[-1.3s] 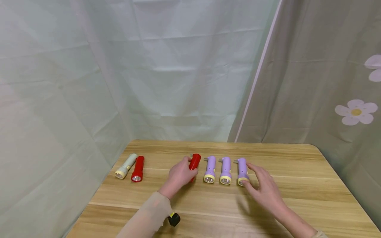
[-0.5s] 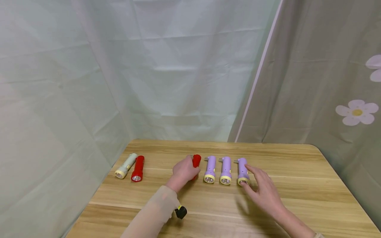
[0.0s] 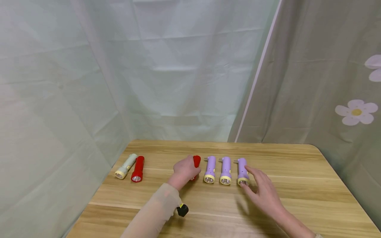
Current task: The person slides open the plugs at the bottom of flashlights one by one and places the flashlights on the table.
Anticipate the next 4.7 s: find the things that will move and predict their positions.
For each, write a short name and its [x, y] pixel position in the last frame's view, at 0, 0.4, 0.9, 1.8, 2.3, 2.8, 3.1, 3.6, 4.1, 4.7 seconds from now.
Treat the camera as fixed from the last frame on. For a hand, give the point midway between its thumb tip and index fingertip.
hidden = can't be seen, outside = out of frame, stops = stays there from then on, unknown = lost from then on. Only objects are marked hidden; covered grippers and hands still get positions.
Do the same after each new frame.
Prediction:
red flashlight: [138, 169] [138, 169] [138, 169] [138, 169] [138, 169] [138, 164] [138, 164] [139, 164] [140, 164] [146, 161]
left hand: [188, 168] [189, 168] [189, 168] [174, 163] [149, 159] [132, 162] [132, 165] [133, 166] [133, 166] [141, 160]
right hand: [238, 176] [239, 176] [242, 178] [250, 185] [252, 185] [250, 185] stops

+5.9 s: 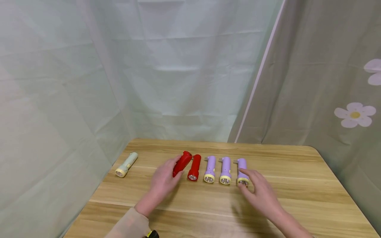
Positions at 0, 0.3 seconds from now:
red flashlight: [180, 165] [188, 167]
left hand: [175, 164] [184, 166]

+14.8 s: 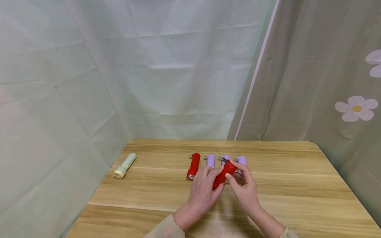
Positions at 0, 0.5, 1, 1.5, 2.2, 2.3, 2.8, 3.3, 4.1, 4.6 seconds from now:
red flashlight: [223, 175] [223, 175] [222, 175] [221, 175] [216, 172] [214, 171] [201, 167] [185, 163] [173, 162] [174, 162]
left hand: [218, 176] [217, 176] [216, 176] [215, 175] [210, 172] [208, 171] [194, 167] [180, 164] [167, 163] [168, 162]
right hand: [222, 169] [222, 169] [222, 170] [222, 168] [226, 166] [228, 166] [240, 165] [247, 165] [253, 171] [252, 174]

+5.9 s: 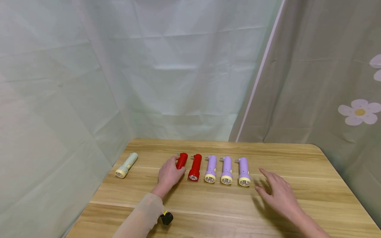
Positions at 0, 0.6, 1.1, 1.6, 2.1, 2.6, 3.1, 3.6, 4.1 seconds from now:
left hand: [174, 164] [175, 163] [174, 163] [165, 159] [143, 159] [124, 161] [118, 164] stops
right hand: [252, 179] [252, 180] [252, 180] [254, 179] [251, 179] [242, 180] [232, 184] [227, 188] [227, 188]

